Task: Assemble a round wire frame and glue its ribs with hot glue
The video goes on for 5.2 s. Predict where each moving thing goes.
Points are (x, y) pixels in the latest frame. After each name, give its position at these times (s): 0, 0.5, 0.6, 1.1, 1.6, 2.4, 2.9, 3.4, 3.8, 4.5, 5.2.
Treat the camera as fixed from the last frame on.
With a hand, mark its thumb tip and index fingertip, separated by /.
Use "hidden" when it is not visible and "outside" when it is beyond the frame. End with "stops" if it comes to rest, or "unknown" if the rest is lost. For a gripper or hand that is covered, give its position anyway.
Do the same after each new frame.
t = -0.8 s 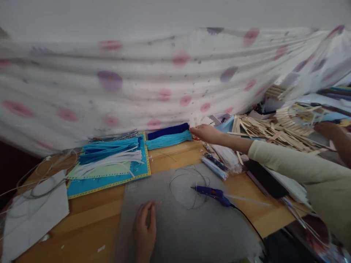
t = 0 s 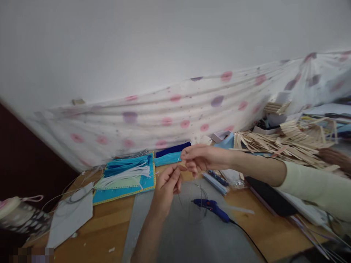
short thin wire rib: (181, 162) (176, 150) (180, 151) (184, 150) (180, 153) (185, 154) (185, 156) (188, 151) (185, 153) stops
left hand: (182, 167)/(184, 172) (178, 145)/(174, 162) (180, 147)/(176, 163) (179, 154)/(174, 165) (177, 150)/(174, 162) (188, 155)/(186, 162) (190, 160)/(187, 166) (190, 162)/(187, 169) (185, 164)/(183, 171) (184, 167)/(181, 175) (183, 162)/(184, 168)
right hand: (181, 158)/(185, 162) (176, 153)/(184, 159) (179, 155)/(187, 160) (191, 151)/(195, 154) (187, 157)/(191, 158) (188, 153)/(190, 154) (191, 151)/(191, 154) (193, 149)/(195, 153) (191, 152)/(192, 154) (194, 158)/(195, 160) (193, 157)/(194, 159)

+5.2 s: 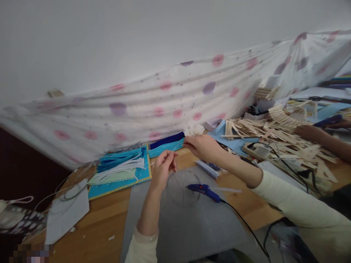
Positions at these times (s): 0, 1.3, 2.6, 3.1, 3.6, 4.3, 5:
short thin wire rib: (178, 142) (180, 154) (179, 161) (178, 172) stops
left hand: (175, 150)/(176, 156) (176, 161)/(175, 171) (170, 180)/(172, 179) (172, 191)/(176, 189) (172, 193)/(176, 191) stops
right hand: (185, 145)/(187, 147) (186, 152)/(193, 153) (191, 157)/(191, 160) (190, 166)/(188, 168) stops

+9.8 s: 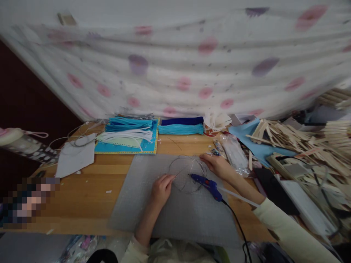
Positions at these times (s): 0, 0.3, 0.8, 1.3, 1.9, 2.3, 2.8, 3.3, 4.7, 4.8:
short thin wire rib: (187, 162) (187, 163) (187, 163) (187, 164) (186, 162) (187, 156) (169, 152) (167, 189) (170, 172) (171, 175)
left hand: (171, 179)/(177, 177) (171, 179)/(177, 177) (171, 179)/(178, 177) (172, 178)/(177, 178) (171, 180)/(175, 180) (173, 177)/(175, 176) (165, 190)/(164, 183) (144, 213)/(151, 206) (158, 169)/(159, 180) (160, 171)/(160, 182)
right hand: (202, 160)/(198, 159) (202, 160)/(198, 160) (202, 159)/(200, 161) (202, 160)/(201, 163) (202, 160)/(200, 163) (208, 157)/(203, 158) (259, 175)/(245, 153) (190, 209)/(162, 231) (186, 186)/(185, 192) (187, 188)/(185, 195)

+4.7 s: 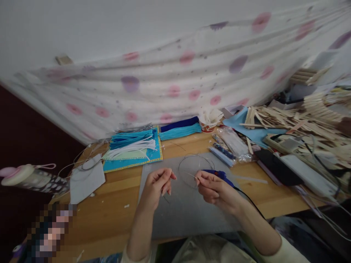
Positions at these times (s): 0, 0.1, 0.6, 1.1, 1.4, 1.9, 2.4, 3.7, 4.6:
short thin wire rib: (183, 170) (184, 172) (188, 154) (196, 156) (186, 140) (196, 157) (191, 156) (194, 159) (193, 158)
left hand: (173, 169)/(174, 180) (175, 170)/(176, 182) (171, 172)/(173, 180) (175, 179)/(178, 180) (184, 155)/(181, 157) (188, 175)/(191, 176) (185, 175)/(186, 174) (189, 177)/(190, 178) (189, 177)/(190, 178)
right hand: (200, 178)/(200, 185) (201, 180)/(201, 188) (215, 175)/(213, 177) (230, 176)/(218, 172) (224, 142)/(219, 141) (209, 156)/(206, 158) (206, 155)/(202, 157) stops

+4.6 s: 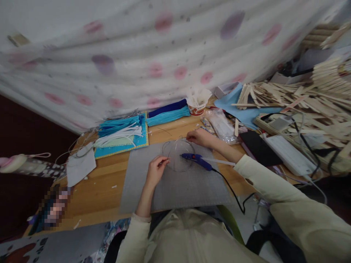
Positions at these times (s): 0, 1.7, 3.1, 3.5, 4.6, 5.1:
short thin wire rib: (175, 142) (173, 146) (180, 138) stops
left hand: (168, 160)/(170, 161) (168, 161)/(171, 161) (172, 144)/(176, 138) (173, 144)/(180, 141) stops
right hand: (190, 140)/(187, 141) (209, 167)/(204, 155) (189, 140)/(185, 141) stops

